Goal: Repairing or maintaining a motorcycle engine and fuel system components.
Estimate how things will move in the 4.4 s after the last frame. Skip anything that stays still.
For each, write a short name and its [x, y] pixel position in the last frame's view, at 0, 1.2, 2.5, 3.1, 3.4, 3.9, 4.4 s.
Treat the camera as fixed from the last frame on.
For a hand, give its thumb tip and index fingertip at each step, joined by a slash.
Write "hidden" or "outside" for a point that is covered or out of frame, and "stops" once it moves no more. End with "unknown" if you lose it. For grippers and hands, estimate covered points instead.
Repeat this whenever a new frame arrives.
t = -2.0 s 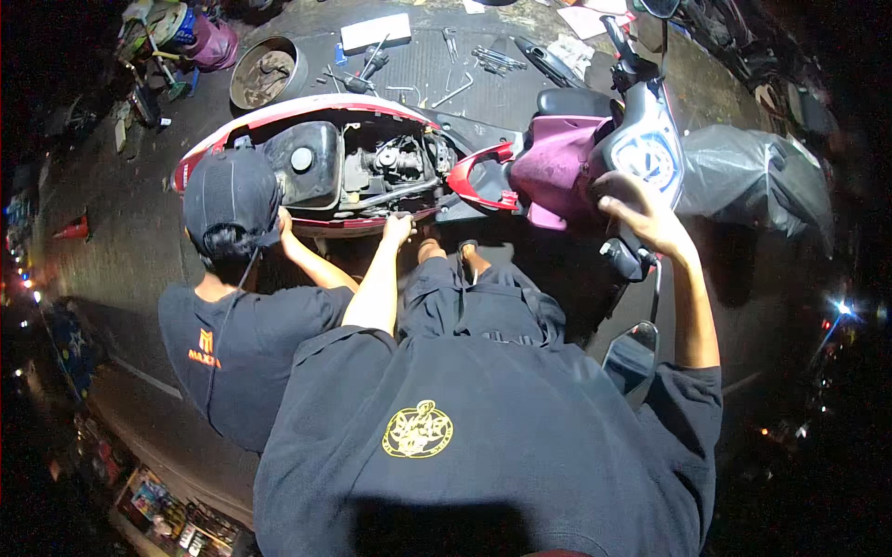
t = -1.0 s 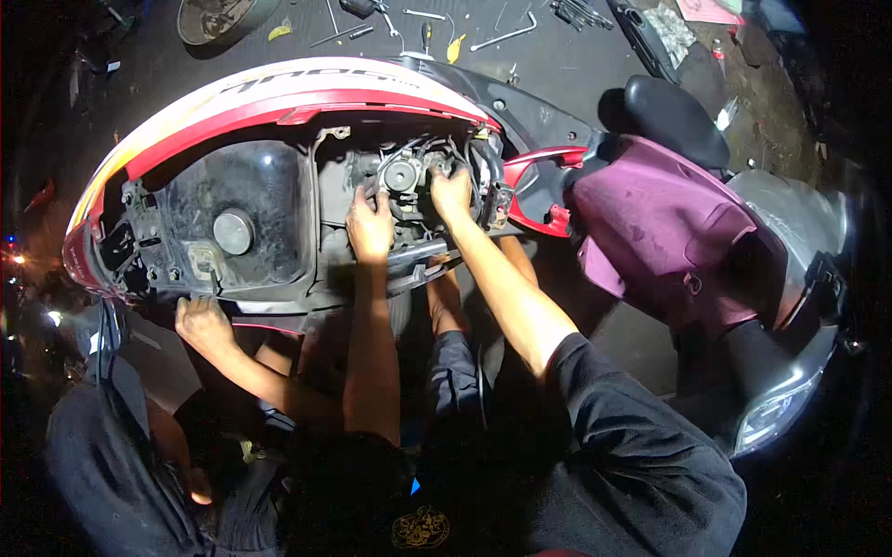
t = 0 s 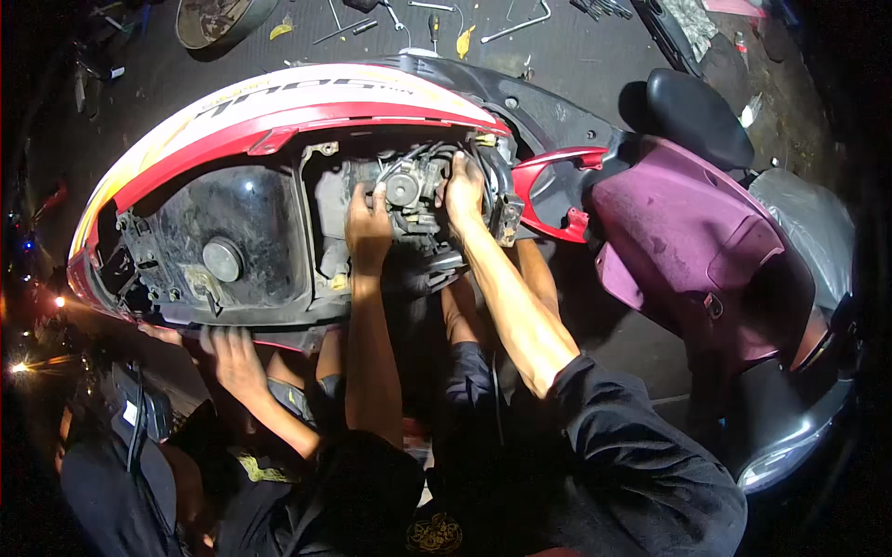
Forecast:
silver metal carburetor: [407, 188] [396, 171] [393, 176] [394, 183] [396, 184] [389, 182] [390, 173]
left hand: [383, 190]/[364, 184] [365, 164]/[351, 167] [361, 165]/[348, 170] [362, 174]/[346, 177] [360, 174]/[350, 177] [350, 161]/[335, 164] [332, 174]/[351, 169]
right hand: [459, 152]/[449, 166] [449, 142]/[436, 157] [440, 170]/[461, 181] [430, 229]/[471, 182] [429, 212]/[457, 177] [420, 220]/[448, 183] [427, 147]/[438, 173]

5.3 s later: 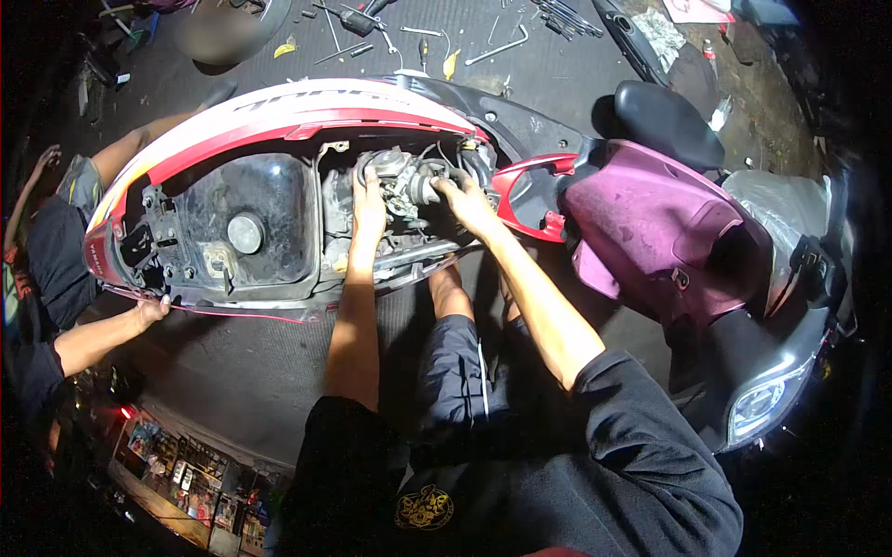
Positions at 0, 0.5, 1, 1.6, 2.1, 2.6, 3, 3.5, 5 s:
silver metal carburetor: [400, 181] [397, 181] [406, 183] [429, 191] [428, 192] [431, 194] [438, 198] [437, 198] [422, 189]
left hand: [373, 166]/[364, 157] [379, 162]/[361, 157] [389, 177]/[388, 172] [439, 206]/[406, 178] [416, 221]/[412, 190] [403, 184]/[418, 179] [396, 180]/[410, 178] [398, 179]/[414, 177] [372, 182]/[374, 174]
right hand: [436, 181]/[452, 171] [435, 176]/[456, 170] [470, 163]/[470, 153] [458, 181]/[463, 171] [436, 204]/[453, 160] [449, 210]/[460, 159] [446, 206]/[456, 157] [455, 204]/[465, 159] [413, 208]/[437, 170]

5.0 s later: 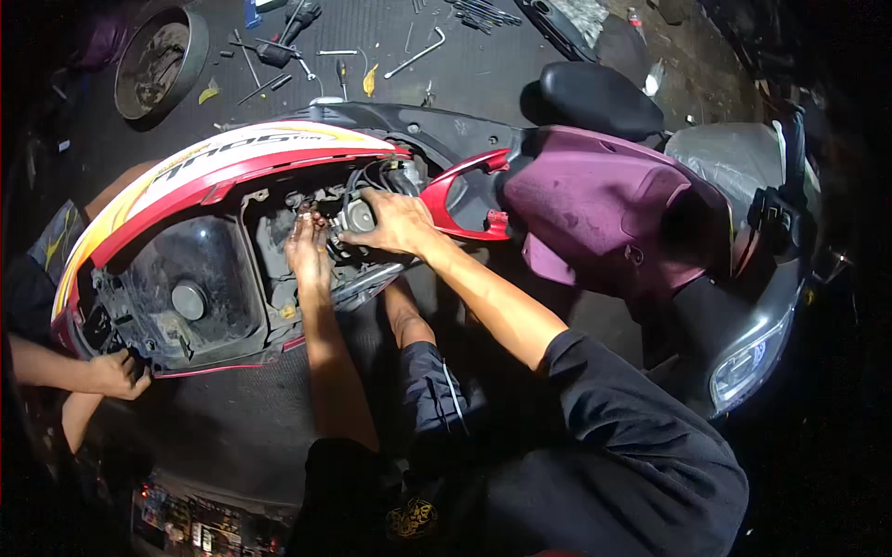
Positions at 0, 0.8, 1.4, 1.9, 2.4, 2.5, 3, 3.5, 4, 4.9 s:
silver metal carburetor: [355, 217] [338, 225] stops
thin yellowish fuel hose: [309, 209] [317, 207] [322, 202] hidden hidden hidden hidden hidden [327, 198] hidden
left hand: [307, 218]/[309, 209] [316, 205]/[325, 203] [321, 196]/[327, 190] [311, 226]/[315, 214] [347, 239]/[352, 228] [358, 228]/[362, 217] [335, 179]/[340, 171] [332, 192]/[339, 190] [326, 201]/[332, 194] [335, 188]/[340, 181]
right hand: [349, 239]/[367, 194] [451, 261]/[455, 255] [445, 238]/[445, 233] [218, 318]/[209, 294] [159, 336]/[169, 327] [159, 334]/[165, 324] [155, 336]/[151, 321] [154, 335]/[157, 321] [152, 347]/[149, 326] [157, 336]/[146, 326]

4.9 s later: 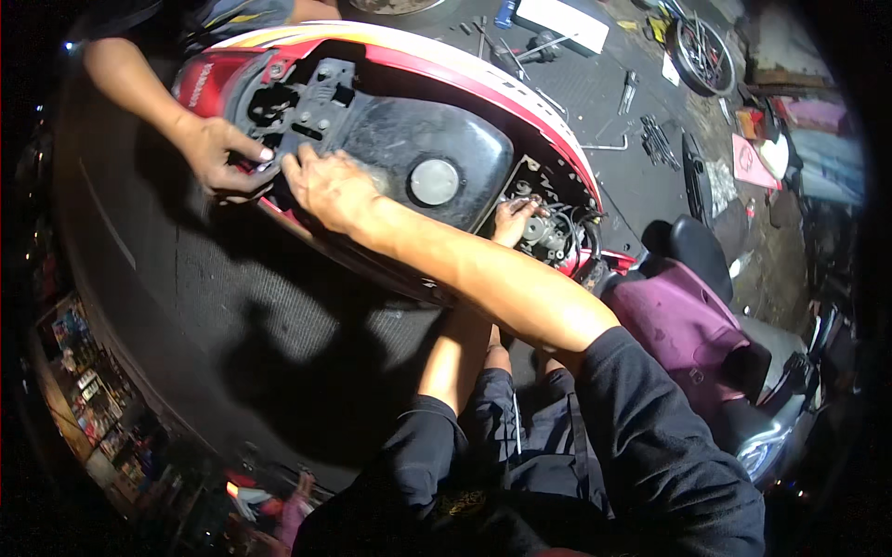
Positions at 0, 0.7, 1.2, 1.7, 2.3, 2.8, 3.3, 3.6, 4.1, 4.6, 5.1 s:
thin yellowish fuel hose: hidden hidden [534, 208] [528, 206] [532, 206] [534, 205] [521, 211] [520, 213] [519, 210] [517, 205] [514, 202]
left hand: [537, 202]/[541, 200] [538, 202]/[543, 202] [529, 203]/[537, 203] [519, 215]/[529, 203] [520, 216]/[530, 202] [519, 210]/[529, 202] [511, 220]/[523, 208] [507, 226]/[519, 211] [515, 221]/[519, 202] [524, 207]/[504, 203] [519, 206]/[503, 200]
right hand: [308, 182]/[303, 163] [334, 204]/[332, 177] [563, 237]/[563, 230] [540, 221]/[540, 214] [536, 213]/[540, 210] [533, 213]/[541, 203] [526, 220]/[535, 211] [526, 220]/[535, 213] [544, 233]/[552, 213] [566, 252]/[570, 241] [563, 255]/[565, 244]

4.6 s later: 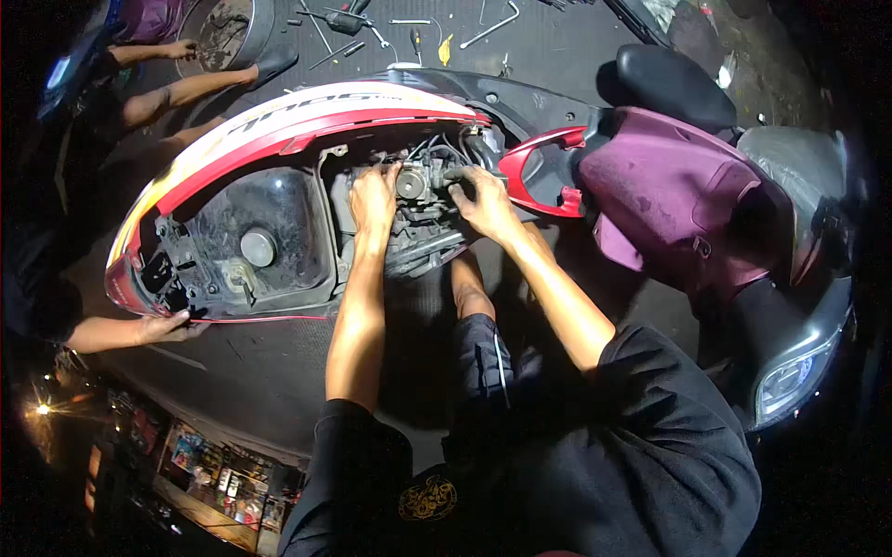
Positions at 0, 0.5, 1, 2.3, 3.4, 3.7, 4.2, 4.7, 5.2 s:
silver metal carburetor: [414, 184] [414, 184] [414, 184] [414, 184] [414, 178] [412, 175] [407, 167] [452, 175] [444, 184]
thin yellowish fuel hose: [394, 167] [391, 166] [389, 164] [376, 170] hidden hidden hidden hidden hidden
left hand: [398, 166]/[384, 172] [395, 168]/[381, 170] [395, 167]/[385, 166] [359, 180]/[356, 182] [424, 193]/[372, 167] [423, 188]/[371, 162] [409, 172]/[373, 161] [421, 163]/[428, 197] [415, 185]/[425, 179]
right hand: [456, 189]/[456, 174] [454, 193]/[452, 179] [454, 193]/[451, 178] [455, 189]/[450, 179] [461, 221]/[465, 203] [447, 223]/[467, 189] [440, 197]/[463, 175] [467, 129]/[498, 125] [466, 149]/[485, 122]

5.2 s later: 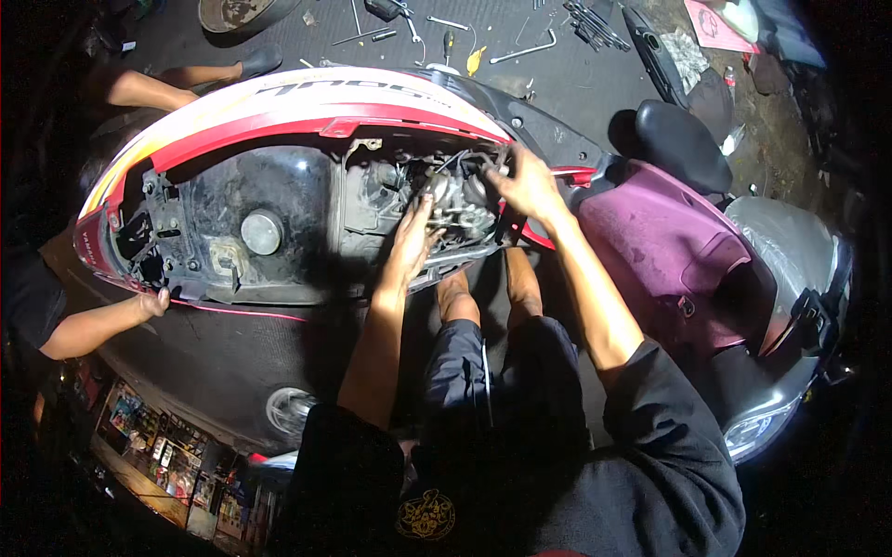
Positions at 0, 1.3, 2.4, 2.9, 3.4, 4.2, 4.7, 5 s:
silver metal carburetor: [459, 199] [530, 154] stops
left hand: [427, 194]/[434, 188] [421, 171]/[431, 168] [438, 176]/[434, 176] [443, 174]/[440, 171] stops
right hand: [490, 170]/[511, 146] [495, 199]/[502, 192] [450, 178]/[453, 191] [454, 172]/[438, 187] [453, 174]/[442, 181] [461, 164]/[448, 172] [451, 175]/[453, 178] [455, 174]/[456, 181]

